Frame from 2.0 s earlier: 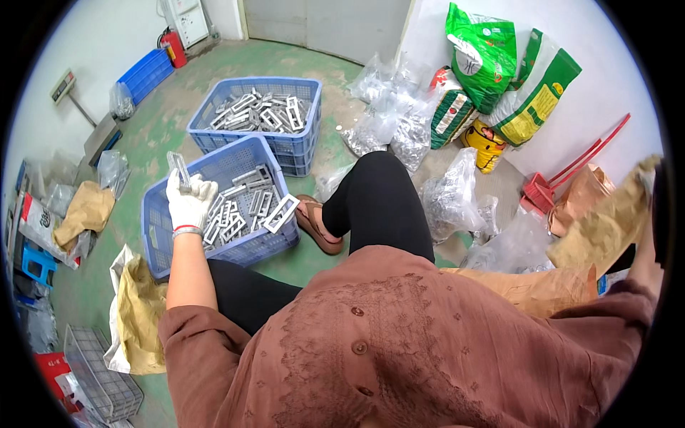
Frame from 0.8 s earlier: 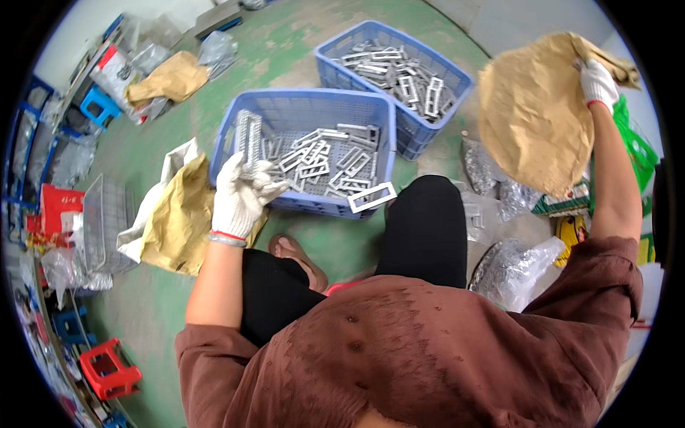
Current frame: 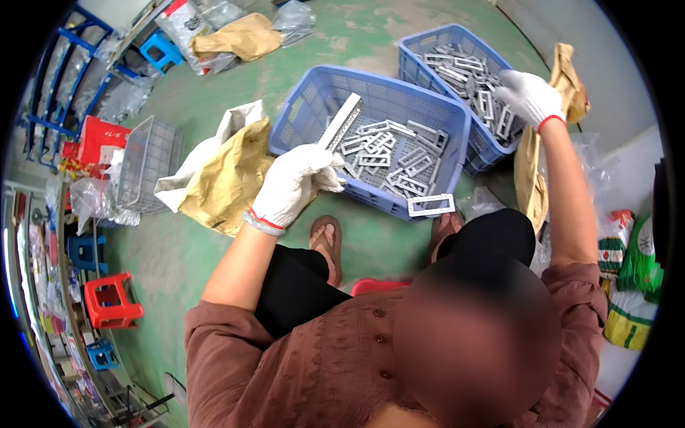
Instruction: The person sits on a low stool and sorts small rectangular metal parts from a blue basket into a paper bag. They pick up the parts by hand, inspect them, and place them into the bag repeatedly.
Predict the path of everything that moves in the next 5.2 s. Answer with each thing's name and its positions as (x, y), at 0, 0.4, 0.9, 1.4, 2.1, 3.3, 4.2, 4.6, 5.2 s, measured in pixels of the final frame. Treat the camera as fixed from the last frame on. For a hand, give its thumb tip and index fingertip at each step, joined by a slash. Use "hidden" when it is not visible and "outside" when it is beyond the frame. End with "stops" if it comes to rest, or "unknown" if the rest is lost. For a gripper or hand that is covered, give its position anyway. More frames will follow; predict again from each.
rectangular metal frame part: (340, 122) (373, 140) (383, 136) (381, 137) (384, 139) (354, 132) (344, 150) (340, 133) (342, 133)
left hand: (318, 156)/(336, 160) (320, 125)/(351, 137) (333, 125)/(361, 129) (336, 127)/(363, 130) (334, 130)/(360, 128) (303, 123)/(330, 125) (332, 114)/(362, 128) (304, 111)/(328, 95) (303, 112)/(326, 93)
right hand: (499, 90)/(506, 77) (400, 147)/(384, 129) (410, 141)/(393, 121) (404, 144)/(395, 124) (404, 147)/(393, 123) (373, 145)/(370, 128) (341, 180)/(345, 152) (367, 162)/(355, 129) (372, 158)/(358, 121)

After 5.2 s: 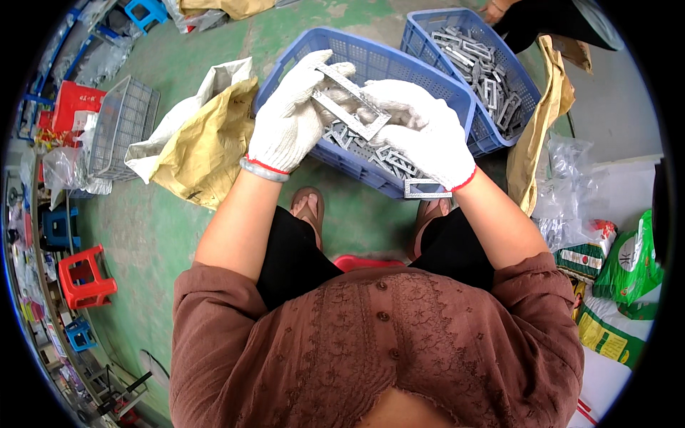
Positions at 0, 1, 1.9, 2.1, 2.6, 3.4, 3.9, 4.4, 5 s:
rectangular metal frame part: (350, 102) (352, 95) (382, 106) (387, 124) (397, 135) (396, 138) (390, 131) (393, 133) (193, 55)
left hand: (308, 73)/(334, 55) (308, 73)/(324, 53) (375, 128)/(399, 141) (378, 147)/(405, 162) (375, 157)/(407, 175) (384, 155)/(424, 177) (391, 167)/(417, 178) (398, 155)/(419, 171) (207, 87)/(192, 89)
right hand: (383, 135)/(371, 91) (391, 120)/(377, 86) (398, 104)/(381, 57) (392, 103)/(378, 66) (396, 111)/(383, 67) (398, 110)/(386, 72) (405, 114)/(374, 73) (410, 114)/(370, 74) (432, 84)/(425, 70)

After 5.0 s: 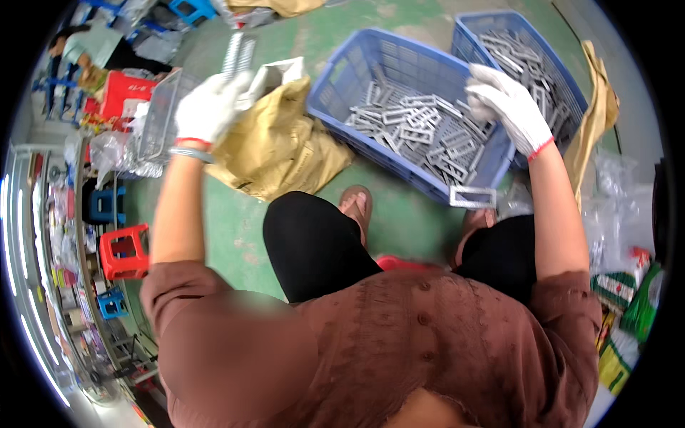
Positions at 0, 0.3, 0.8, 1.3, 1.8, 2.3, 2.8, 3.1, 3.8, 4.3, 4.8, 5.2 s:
rectangular metal frame part: (472, 197) (472, 197) (467, 197) (452, 197) (468, 160) (562, 160) (571, 285) (554, 273) (543, 261) (545, 267) hidden hidden
left hand: (253, 89)/(239, 91) (200, 133)/(202, 122) (390, 166)/(386, 147) (431, 206)/(418, 194) (419, 156)/(422, 137) (419, 145)/(414, 121) (417, 166)/(411, 151) (429, 174)/(422, 159) (419, 182)/(410, 170) (408, 165)/(396, 151) (406, 129)/(396, 124) (381, 148)/(377, 125)
right hand: (474, 89)/(468, 74) (469, 123)/(466, 97) (488, 207)/(482, 189) (468, 198)/(460, 180) (461, 164)/(460, 124) (519, 146)/(517, 129) (560, 289)/(562, 294) (544, 272)/(541, 276) (531, 272)/(545, 254) (546, 277)/(552, 268) (504, 131)/(492, 117) (450, 149)/(443, 138)

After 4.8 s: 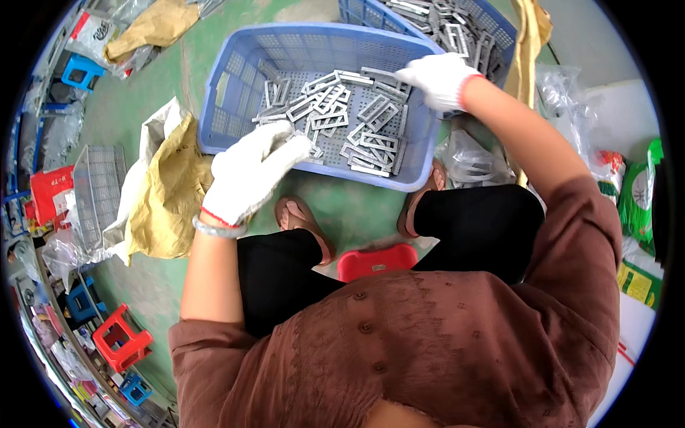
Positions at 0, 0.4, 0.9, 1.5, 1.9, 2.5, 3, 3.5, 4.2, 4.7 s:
handful of metal frame parts: hidden hidden (369, 125) (376, 137) (366, 142) (296, 96) (282, 147) (272, 204) (257, 224) (301, 179)
rectangular metal frame part: hidden hidden hidden hidden hidden (264, 100) (199, 133) (178, 228) (185, 253) (179, 218)
left hand: (303, 146)/(293, 138) (283, 177)/(273, 148) (291, 180)/(278, 154) (290, 189)/(276, 159) (287, 189)/(278, 159) (294, 146)/(284, 134) (240, 200)/(194, 142) (176, 268)/(156, 236) (180, 282)/(163, 246) (173, 259)/(137, 206)
right hand: (429, 92)/(411, 80) (375, 120)/(364, 111) (384, 134)/(377, 125) (381, 168)/(382, 137) (377, 166)/(375, 142) (303, 101)/(280, 101) (279, 126)/(236, 120) (244, 203)/(194, 185) (212, 216)/(184, 210) (247, 154)/(229, 162)

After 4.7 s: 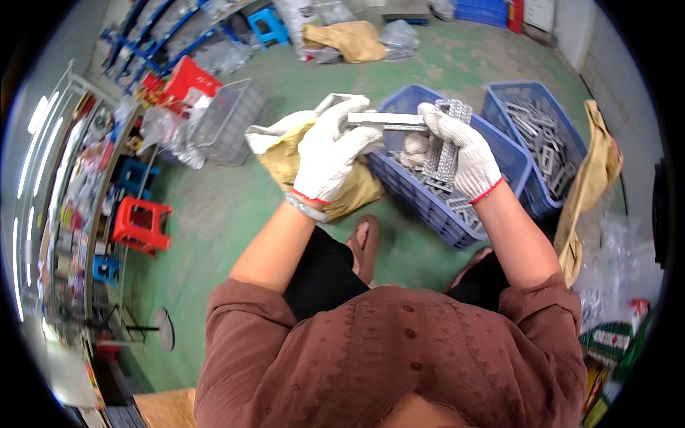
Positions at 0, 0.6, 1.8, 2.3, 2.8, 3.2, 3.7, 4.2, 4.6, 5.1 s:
handful of metal frame parts: (446, 142) (477, 152) (472, 160) (460, 144) (496, 149) (500, 150) (487, 159) (484, 158) (473, 161) (453, 162)
rectangular metal frame part: (387, 121) (426, 130) (429, 146) (417, 140) (199, 85) (212, 86) hidden hidden hidden hidden
left hand: (372, 130)/(367, 103) (403, 133)/(405, 114) (416, 153)/(409, 111) (394, 125)/(392, 98) (171, 89)/(177, 99) (179, 79)/(184, 80) (279, 97)/(278, 94) (311, 118)/(297, 123) (399, 159)/(397, 140) (441, 184)/(440, 162)
right hand: (435, 118)/(424, 118) (472, 130)/(457, 125) (462, 152)/(458, 130) (444, 145)/(447, 120) (488, 131)/(490, 127) (491, 133)/(498, 138) (491, 135)/(497, 138) (481, 136)/(485, 141) (459, 148)/(455, 151) (432, 157)/(438, 149)

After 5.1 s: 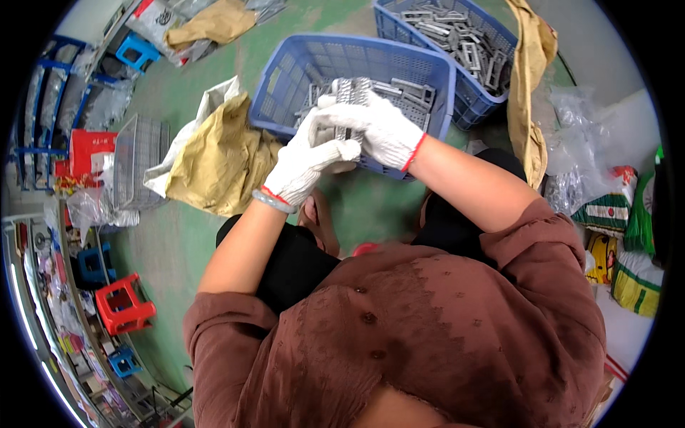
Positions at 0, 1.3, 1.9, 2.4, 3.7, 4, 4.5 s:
handful of metal frame parts: (356, 105) (376, 89) (378, 99) (375, 98) (376, 105) stops
rectangular metal frame part: (341, 109) (328, 118) (323, 117) (319, 123) stops
left hand: (352, 139)/(343, 110) (296, 115)/(329, 117) (282, 105)/(334, 127) (279, 102)/(331, 129) (271, 104)/(325, 123) (267, 104)/(323, 122) (265, 104)/(322, 115)
right hand: (328, 113)/(332, 99) (355, 90)/(342, 65) (355, 96)/(343, 77) (351, 100)/(343, 72) (353, 102)/(344, 83) stops

